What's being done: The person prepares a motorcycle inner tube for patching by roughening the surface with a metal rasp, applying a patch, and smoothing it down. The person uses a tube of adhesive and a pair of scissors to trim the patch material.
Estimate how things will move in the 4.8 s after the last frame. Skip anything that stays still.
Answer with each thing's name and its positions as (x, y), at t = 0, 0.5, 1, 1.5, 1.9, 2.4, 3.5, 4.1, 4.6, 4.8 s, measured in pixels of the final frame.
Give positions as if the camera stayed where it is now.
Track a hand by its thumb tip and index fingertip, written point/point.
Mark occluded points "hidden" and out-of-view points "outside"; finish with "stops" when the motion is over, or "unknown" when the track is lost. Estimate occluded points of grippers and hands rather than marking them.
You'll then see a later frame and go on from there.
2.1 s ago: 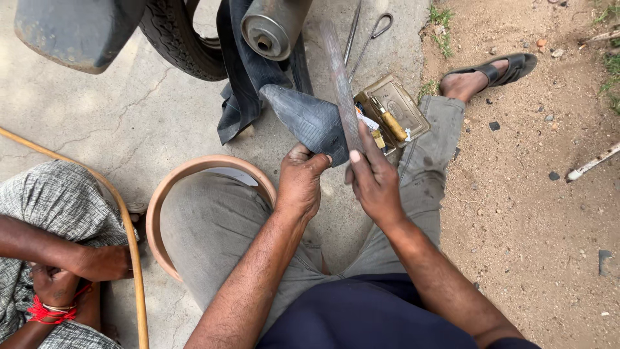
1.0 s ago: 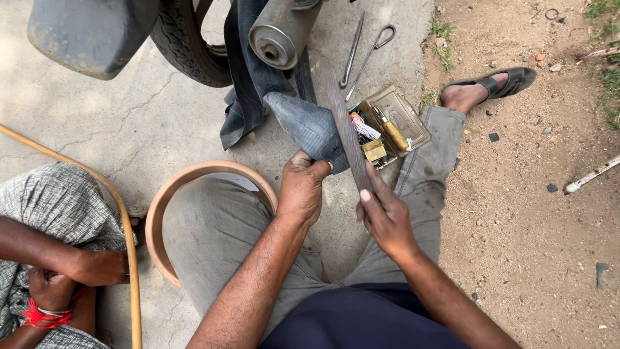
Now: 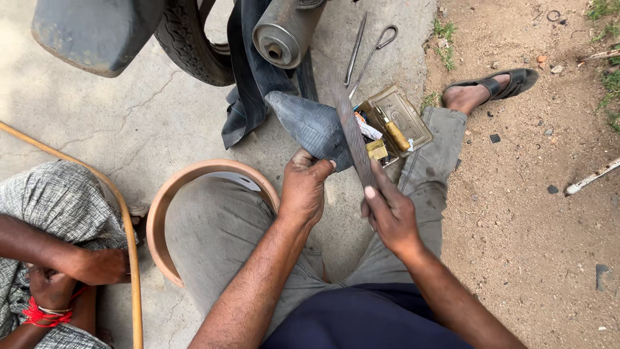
long metal rasp: (351, 130) (348, 132) (347, 123) (348, 118) (335, 98) (333, 95) (345, 104) (346, 135) (349, 137) (338, 132)
right hand: (365, 189)/(370, 158) (361, 190)/(366, 158) (361, 189)/(367, 156) (363, 185)/(367, 152) (351, 169)/(358, 137) (350, 168)/(357, 136) (358, 177)/(366, 144) (362, 194)/(367, 162) (363, 193)/(369, 161) (355, 193)/(361, 162)

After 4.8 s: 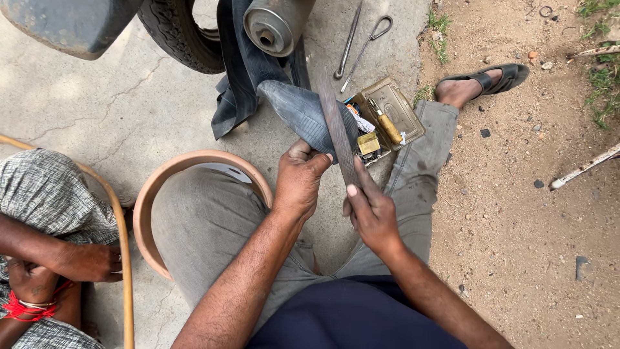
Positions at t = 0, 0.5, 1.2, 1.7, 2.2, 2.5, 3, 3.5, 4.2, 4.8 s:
black rubber inner tube: (303, 114) (303, 112) (305, 113) (300, 110) (301, 112) (304, 119) (317, 117) (285, 112) stops
long metal rasp: (335, 126) (335, 125) (339, 85) (324, 85) (325, 92) (371, 159) (475, 126) (308, 102) (310, 92) (315, 120)
left hand: (331, 158)/(331, 144) (330, 156)/(331, 142) (321, 154)/(324, 135) (319, 154)/(320, 134) (322, 151)/(322, 135) (312, 151)/(313, 133) (307, 126)/(320, 127) (287, 124)/(300, 128) (298, 128)/(309, 135) (298, 128)/(309, 135)
right hand: (351, 188)/(358, 156) (350, 187)/(356, 156) (350, 159)/(359, 127) (342, 162)/(349, 127) (343, 165)/(350, 131) (380, 181)/(369, 175) (431, 166)/(401, 167) (331, 156)/(334, 121) (325, 159)/(333, 124) (328, 179)/(335, 145)

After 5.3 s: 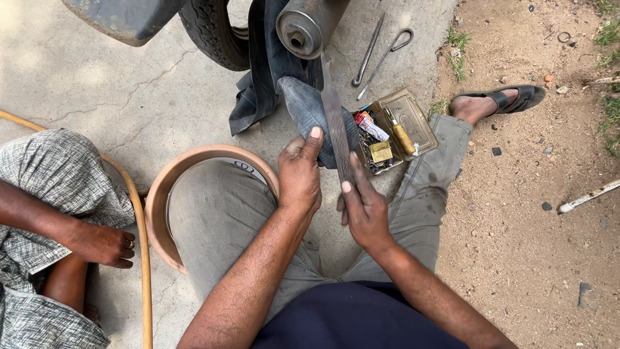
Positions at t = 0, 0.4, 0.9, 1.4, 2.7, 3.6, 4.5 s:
long metal rasp: (335, 124) (335, 103) (335, 104) (330, 103) (353, 138) (344, 162) (338, 142)
right hand: (345, 185)/(353, 152) (344, 171)/(353, 138) (344, 175)/(353, 143) (341, 171)/(350, 139) (358, 186)/(364, 156) (354, 199)/(360, 169) (347, 190)/(354, 160)

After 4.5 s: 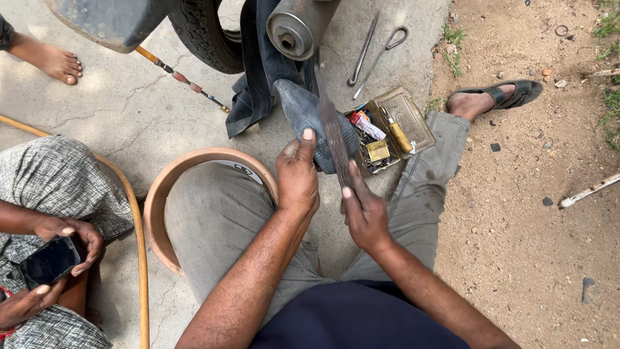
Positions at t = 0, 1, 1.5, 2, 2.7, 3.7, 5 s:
black rubber inner tube: (306, 116) (307, 119) (309, 119) (309, 119) (319, 120) (311, 114) (314, 121)
long metal rasp: (335, 142) (335, 140) (338, 142) (337, 140) (367, 160) (342, 157) (343, 111)
left hand: (305, 130)/(321, 136) (311, 133)/(321, 152) (312, 133)/(323, 151) (309, 132)/(322, 145) (315, 134)/(329, 148) (317, 133)/(325, 153) (322, 139)/(330, 157)
right hand: (345, 188)/(352, 159) (350, 188)/(355, 160) (351, 190)/(357, 162) (352, 188)/(357, 160) (369, 203)/(377, 174) (352, 198)/(358, 169) (346, 171)/(355, 141)

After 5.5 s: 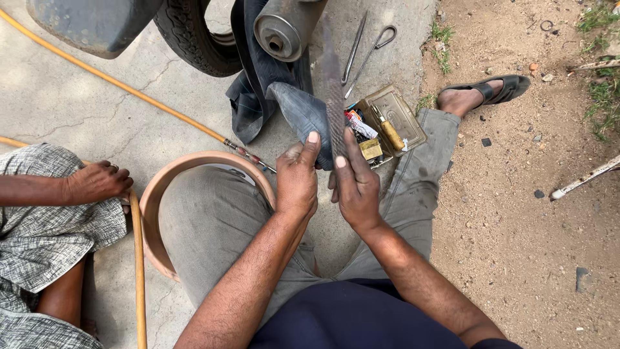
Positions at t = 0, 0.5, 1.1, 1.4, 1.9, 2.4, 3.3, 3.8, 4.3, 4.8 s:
black rubber inner tube: (306, 116) (300, 115) (295, 110) (306, 113) (306, 119) (308, 116) (305, 114) (312, 116) (304, 119) (303, 117)
long metal rasp: (334, 105) (326, 101) (317, 99) (369, 154) (441, 128) (369, 150) (348, 154) (344, 83) (328, 99) (323, 112)
left hand: (312, 135)/(322, 154) (307, 131)/(319, 136) (306, 131)/(318, 139) (299, 127)/(315, 132) (291, 128)/(310, 131) (321, 157)/(320, 129) (320, 154)/(320, 130) (330, 157)/(334, 138) (329, 160)/(331, 142) (328, 162)/(333, 141)
right hand: (340, 166)/(347, 136) (338, 161)/(344, 131) (335, 164)/(341, 133) (369, 197)/(373, 174) (461, 162)/(422, 141) (374, 204)/(378, 172) (373, 205)/(371, 181) (359, 162)/(362, 138) (351, 165)/(355, 140) (350, 176)/(352, 151)

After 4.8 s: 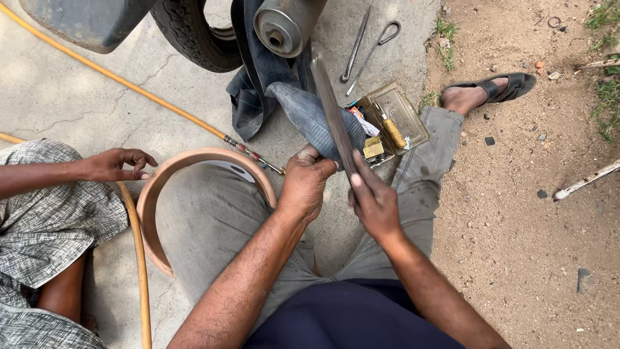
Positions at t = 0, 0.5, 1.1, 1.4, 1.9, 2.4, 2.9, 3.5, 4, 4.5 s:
black rubber inner tube: (310, 117) (309, 112) (313, 119) (317, 126) (317, 130) (318, 133) (303, 123) (315, 115) stops
long metal rasp: (333, 116) (341, 141) (341, 117) (391, 99) (385, 98) (383, 99) (359, 151) (328, 172) stops
small yellow packet: (373, 146) (373, 146) (373, 146) (373, 146) (373, 146) (373, 146) (373, 146) (371, 137) (380, 140) (404, 124)
left hand: (334, 164)/(339, 143) (335, 163)/(339, 143) (335, 168)/(342, 148) (320, 143)/(328, 140) (319, 140)/(332, 139) (320, 142)/(333, 142) (293, 130)/(305, 127) (313, 140)/(318, 132) stops
right hand: (355, 179)/(357, 153) (359, 194)/(360, 169) (359, 178)/(362, 154) (356, 161)/(360, 140) (353, 157)/(360, 151) (352, 156)/(357, 152) (343, 179)/(346, 182) (369, 157)/(364, 144) (387, 148)/(388, 146) (416, 134)/(420, 132)

